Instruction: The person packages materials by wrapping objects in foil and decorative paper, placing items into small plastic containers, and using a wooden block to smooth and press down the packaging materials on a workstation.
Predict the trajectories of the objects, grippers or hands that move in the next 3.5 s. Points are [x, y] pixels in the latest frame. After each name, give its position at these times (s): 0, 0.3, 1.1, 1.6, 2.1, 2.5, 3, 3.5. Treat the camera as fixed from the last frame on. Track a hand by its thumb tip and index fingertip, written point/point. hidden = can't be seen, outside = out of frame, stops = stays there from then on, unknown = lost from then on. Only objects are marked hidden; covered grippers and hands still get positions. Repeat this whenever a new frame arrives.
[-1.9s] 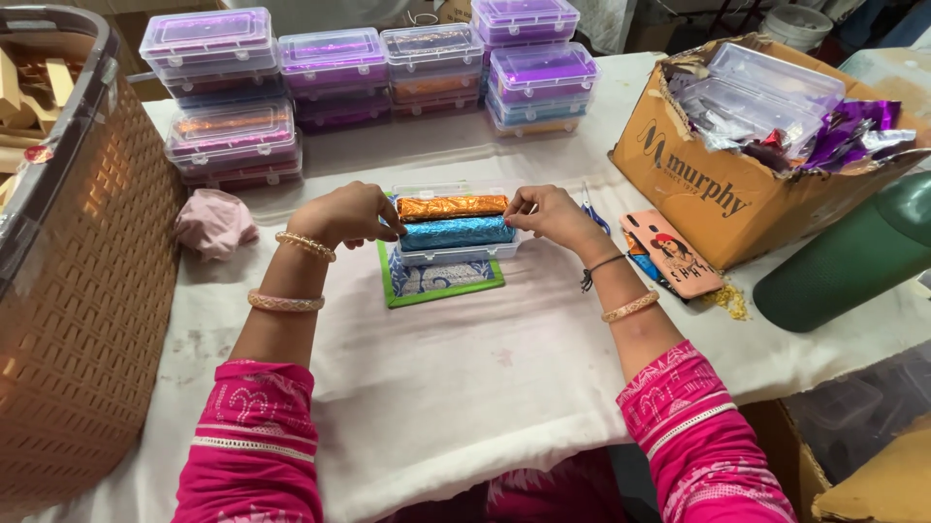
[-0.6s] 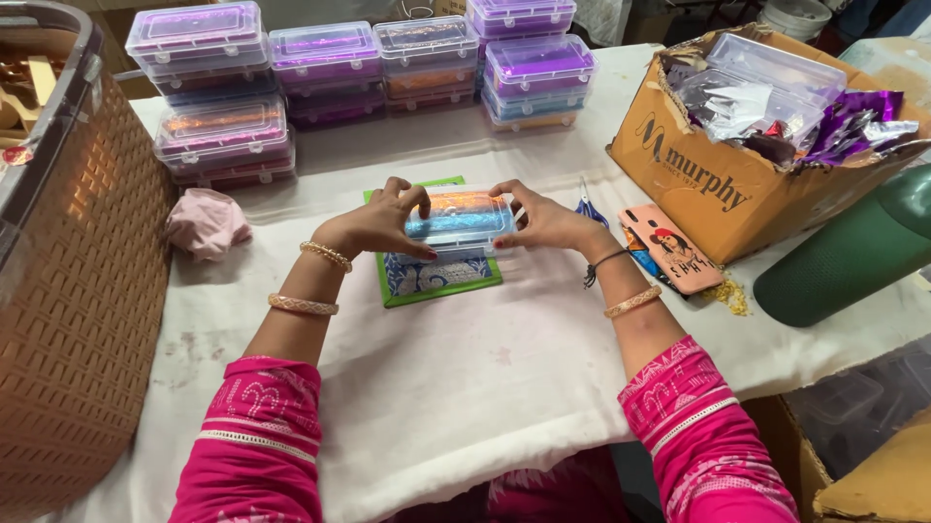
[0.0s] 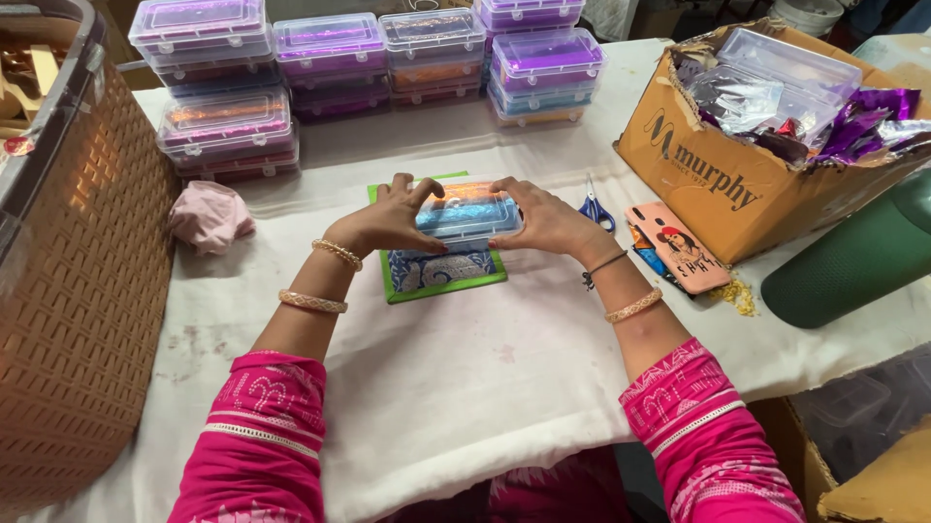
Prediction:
clear plastic box with orange and blue rolls: [465, 215] [471, 214] [263, 110] [229, 94] [218, 95] stops
blue foil-wrapped roll: [465, 214] [471, 212] [267, 113] [235, 96] [218, 94] stops
left hand: [444, 258]/[444, 197] [457, 260]/[448, 188] [276, 157]/[235, 88] [191, 107]/[196, 99] [370, 151]/[373, 152] [447, 234]/[440, 210] [440, 240]/[435, 208] [451, 242]/[443, 210]
right hand: [490, 247]/[493, 193] [489, 247]/[492, 199] [477, 230]/[477, 200] [476, 233]/[474, 213] [476, 232]/[475, 212] [472, 234]/[471, 212] [466, 233]/[468, 212] [484, 238]/[476, 219]

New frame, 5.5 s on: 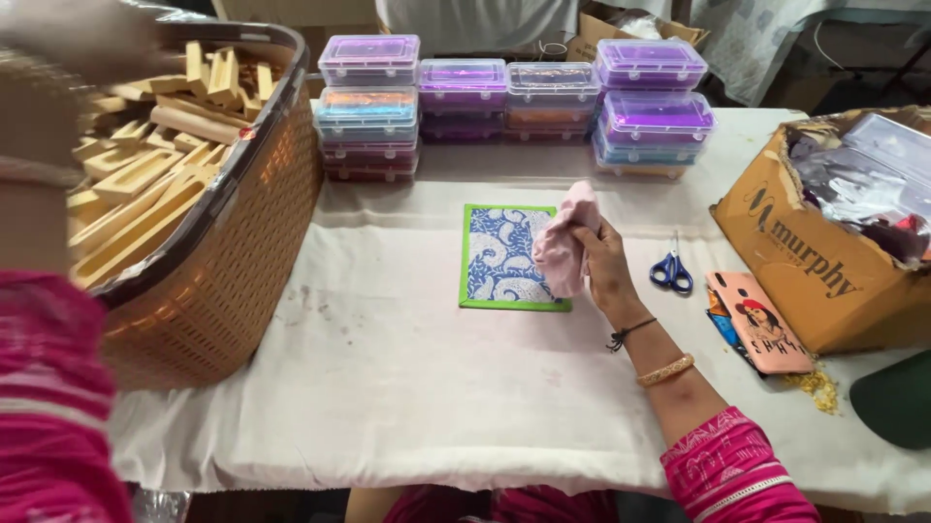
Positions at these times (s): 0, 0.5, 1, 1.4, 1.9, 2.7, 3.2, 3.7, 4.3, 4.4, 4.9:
pink cloth: [563, 243] [557, 241] [557, 242] [618, 217] [524, 237] [529, 230] [597, 225] [551, 237] [545, 242] stops
slotted wooden block: hidden hidden hidden [555, 230] [548, 250] [546, 267] [517, 228] [505, 225] [503, 235] stops
right hand: [577, 227]/[568, 215] [571, 228]/[563, 221] [578, 223]/[567, 221] [633, 203]/[630, 202] [532, 267]/[524, 246] [546, 241]/[542, 229] [599, 211]/[596, 226] [545, 264]/[536, 239] [548, 268]/[542, 243] [548, 268]/[544, 243] [550, 268]/[546, 230]

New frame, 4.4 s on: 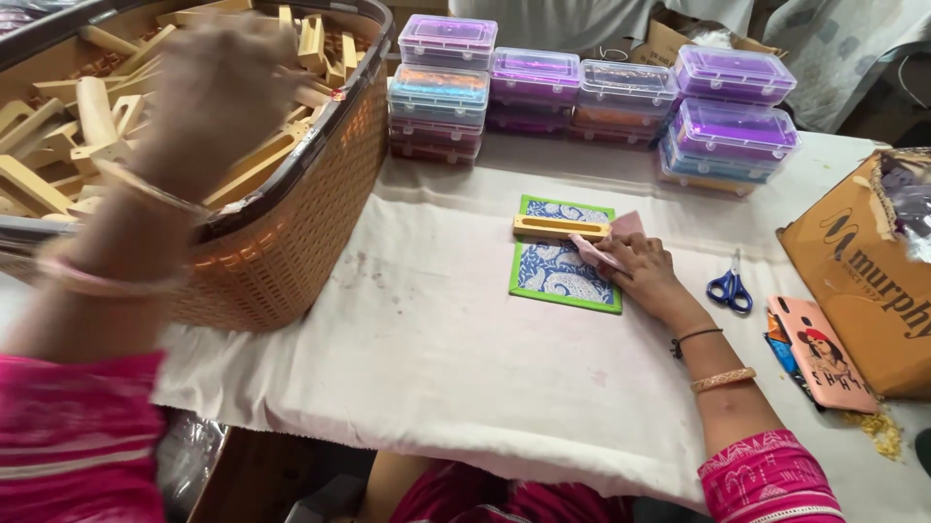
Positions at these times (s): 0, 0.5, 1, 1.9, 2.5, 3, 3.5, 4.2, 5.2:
pink cloth: [601, 244] [597, 252] [601, 256] [611, 251] [609, 253] [618, 255] [618, 256] [676, 219] [605, 248]
slotted wooden block: hidden hidden hidden hidden hidden [242, 158] [385, 204] [571, 265] [558, 266]
left hand: [306, 82]/[275, 63] [234, 154]/[232, 133] [208, 64]/[214, 58] [171, 136]/[163, 121] [315, 132]/[306, 113] [282, 102]/[259, 104] [254, 22]/[243, 1] [561, 277]/[572, 245] [530, 282]/[528, 260]
right hand: [599, 272]/[598, 247] [600, 272]/[602, 235] [595, 272]/[599, 241] [601, 273]/[602, 254] [600, 275]/[605, 254] [609, 265]/[614, 254] [610, 265]/[615, 255] [660, 229]/[674, 223] [598, 258]/[606, 245]

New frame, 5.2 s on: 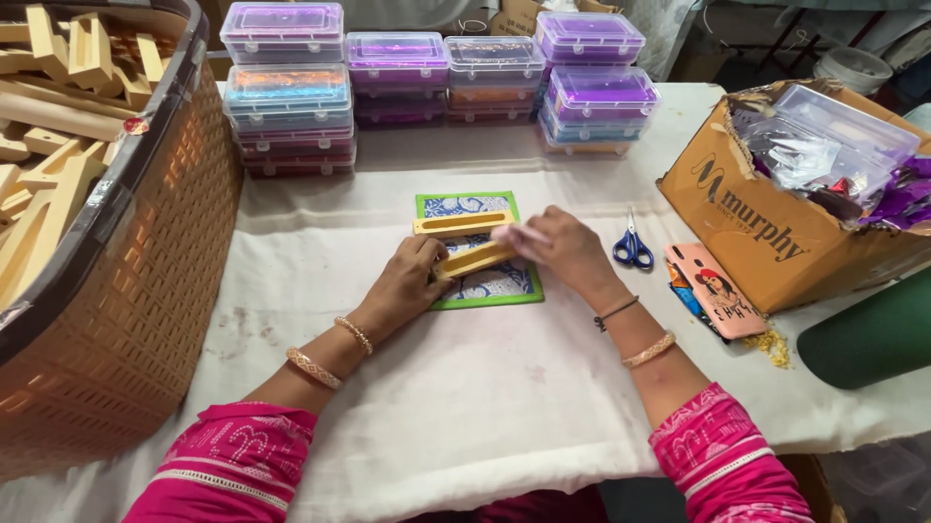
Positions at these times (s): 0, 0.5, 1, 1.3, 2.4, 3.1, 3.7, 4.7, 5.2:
pink cloth: [519, 238] [472, 249] [456, 249] [487, 246] [616, 235] [616, 235] [616, 235] [520, 257] [572, 233]
slotted wooden block: [463, 224] [463, 224] [463, 224] [463, 224] [468, 226] [479, 247] [470, 250] [467, 249] [472, 219]
slotted wooden block: [474, 260] [452, 272] [501, 267] [469, 268] [470, 259] [478, 266] [470, 264] [466, 262] [472, 232]
left hand: [450, 284]/[443, 261] [448, 286]/[439, 264] [455, 287]/[464, 253] [451, 283]/[456, 256] [435, 245]/[432, 227] [429, 271]/[448, 260] [439, 273]/[438, 242] [443, 270]/[433, 236] [441, 235]/[434, 204]
right hand: [512, 244]/[516, 228] [486, 273]/[466, 257] [464, 291]/[459, 249] [489, 269]/[509, 254] [502, 246]/[508, 204] [506, 245]/[499, 231] [529, 244]/[534, 208] [522, 258]/[504, 231] [572, 240]/[572, 209]

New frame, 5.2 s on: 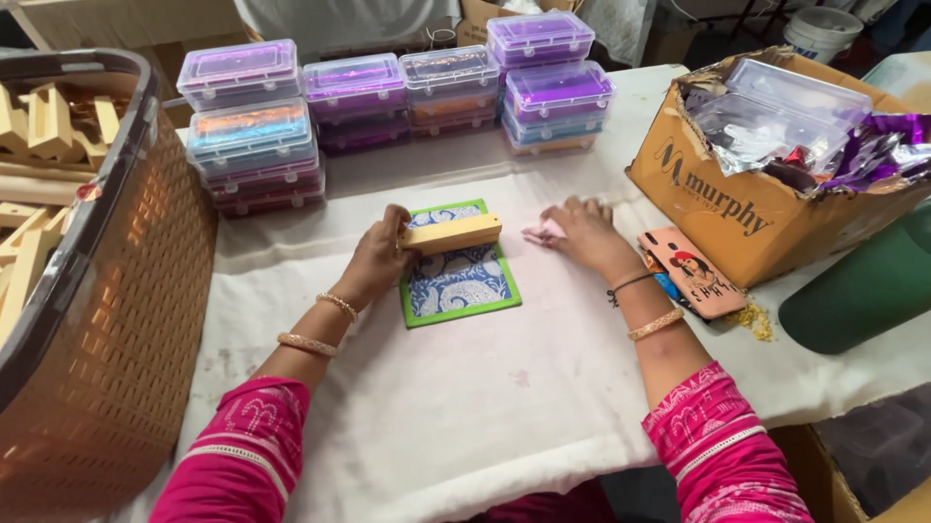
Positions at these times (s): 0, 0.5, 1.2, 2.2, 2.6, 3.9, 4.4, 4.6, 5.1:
pink cloth: [545, 232] [549, 223] [549, 210] [228, 215] [251, 211] hidden [244, 250] stops
slotted wooden block: [451, 230] [449, 233] [441, 234] [432, 241] stops
slotted wooden block: [454, 241] [450, 247] [438, 247] stops
red and silver foil sheet: hidden hidden hidden hidden hidden hidden [844, 127] [835, 122] [735, 54]
left hand: [418, 251]/[406, 221] [425, 260]/[411, 218] [426, 258]/[409, 217] [266, 251]/[256, 235] [294, 248]/[286, 224] [752, 152]/[747, 154] [785, 141]/[775, 121] [816, 134]/[817, 111] [709, 39]/[714, 28]
right hand: [549, 238]/[546, 208] [540, 234]/[551, 203] [547, 201]/[566, 199] [538, 216]/[546, 194] [830, 88]/[838, 82] [814, 139]/[830, 126] [886, 88]/[904, 78] [892, 75]/[891, 70] [843, 91]/[793, 122]

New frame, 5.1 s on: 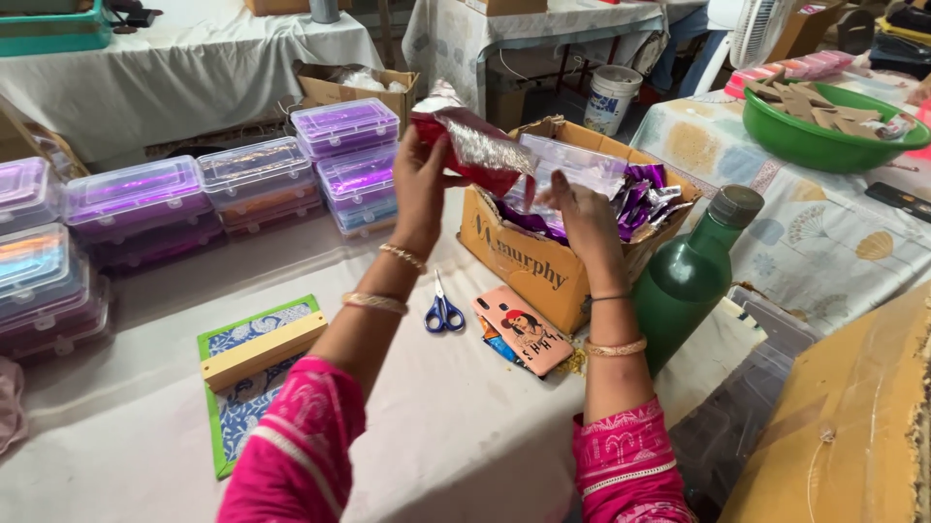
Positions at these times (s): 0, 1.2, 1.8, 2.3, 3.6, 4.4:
slotted wooden block: [263, 349] [263, 349] [263, 349] hidden [343, 316] [282, 330]
slotted wooden block: [266, 362] [266, 362] [266, 362] hidden [345, 328] [283, 345]
red and silver foil sheet: [474, 148] [205, 456] [252, 424] [221, 423] [258, 449] [256, 420]
left hand: [447, 138]/[450, 128] [171, 400]/[175, 385] [114, 391]/[145, 378] [95, 408]/[38, 384] [244, 459]/[257, 412] [253, 435]/[222, 391]
right hand: [561, 174]/[547, 195] [185, 392]/[154, 401] [200, 347]/[218, 341] [226, 342]/[241, 334] [335, 351]/[323, 324] [274, 371]/[267, 348]

